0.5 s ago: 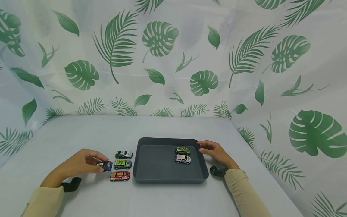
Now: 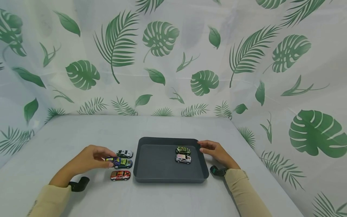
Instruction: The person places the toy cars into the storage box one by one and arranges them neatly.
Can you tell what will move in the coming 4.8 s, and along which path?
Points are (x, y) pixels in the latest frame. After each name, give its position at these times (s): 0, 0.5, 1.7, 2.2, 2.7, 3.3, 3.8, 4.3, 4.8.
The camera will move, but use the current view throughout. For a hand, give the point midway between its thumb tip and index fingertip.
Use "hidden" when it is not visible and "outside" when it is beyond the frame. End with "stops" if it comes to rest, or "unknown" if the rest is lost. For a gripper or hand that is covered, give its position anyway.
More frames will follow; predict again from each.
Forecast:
dark blue toy car with yellow markings: (113, 161) (121, 159) (145, 158) (155, 161) (163, 164) (170, 166) (176, 167) (181, 168) (184, 170)
left hand: (122, 160) (130, 159) (154, 157) (164, 159) (171, 162) (179, 165) (185, 166) (190, 167) (194, 168)

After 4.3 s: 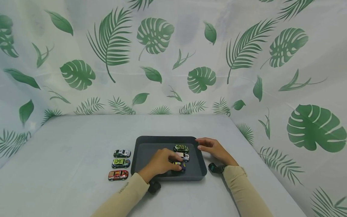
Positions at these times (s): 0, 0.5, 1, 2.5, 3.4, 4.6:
left hand: (188, 165) (192, 166) (192, 167) (168, 150) (140, 136) (126, 145)

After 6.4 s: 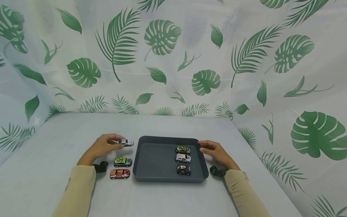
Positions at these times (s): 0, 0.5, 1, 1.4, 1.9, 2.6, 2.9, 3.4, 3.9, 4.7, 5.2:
white toy car with dark green markings: (126, 143) (129, 140) (136, 141) (139, 141) (144, 141) (155, 140) (158, 140) (162, 143) (161, 147) stops
left hand: (131, 143) (135, 139) (141, 140) (143, 141) (149, 141) (159, 140) (162, 140) (166, 142) (165, 146) stops

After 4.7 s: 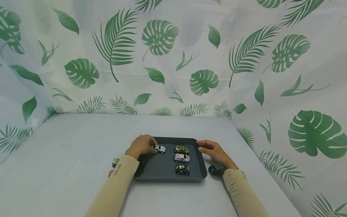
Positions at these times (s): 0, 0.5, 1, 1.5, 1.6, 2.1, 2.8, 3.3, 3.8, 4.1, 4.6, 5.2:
lime green and gray toy car: (115, 162) (115, 162) (115, 162) (115, 162) (115, 162) (115, 162) (115, 162) (115, 162) (119, 161) (119, 159) (120, 152) (122, 148)
left hand: (162, 149) (162, 147) (159, 144) (150, 143) (148, 143) (138, 147) (130, 151) (127, 160) (125, 163) (126, 160) (129, 154) (131, 149)

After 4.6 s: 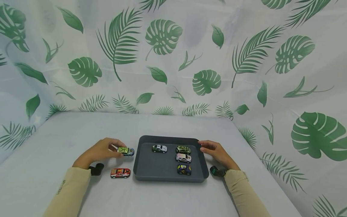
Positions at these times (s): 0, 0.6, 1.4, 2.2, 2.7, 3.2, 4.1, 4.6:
lime green and gray toy car: (125, 151) (128, 147) (138, 148) (147, 151) (152, 150) (158, 151) (158, 154) (159, 155)
left hand: (131, 153) (133, 148) (143, 149) (152, 152) (156, 151) (161, 152) (162, 155) (162, 155)

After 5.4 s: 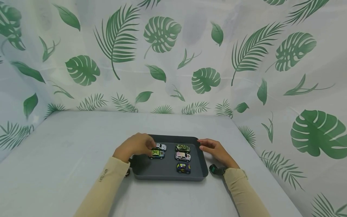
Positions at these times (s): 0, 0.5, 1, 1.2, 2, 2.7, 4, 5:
red and orange toy car: (128, 172) (128, 172) (128, 172) (128, 172) (128, 172) (128, 172) (120, 171) (121, 157)
left hand: (159, 152) (158, 150) (153, 150) (150, 150) (137, 160) (130, 169) (126, 172) (130, 157)

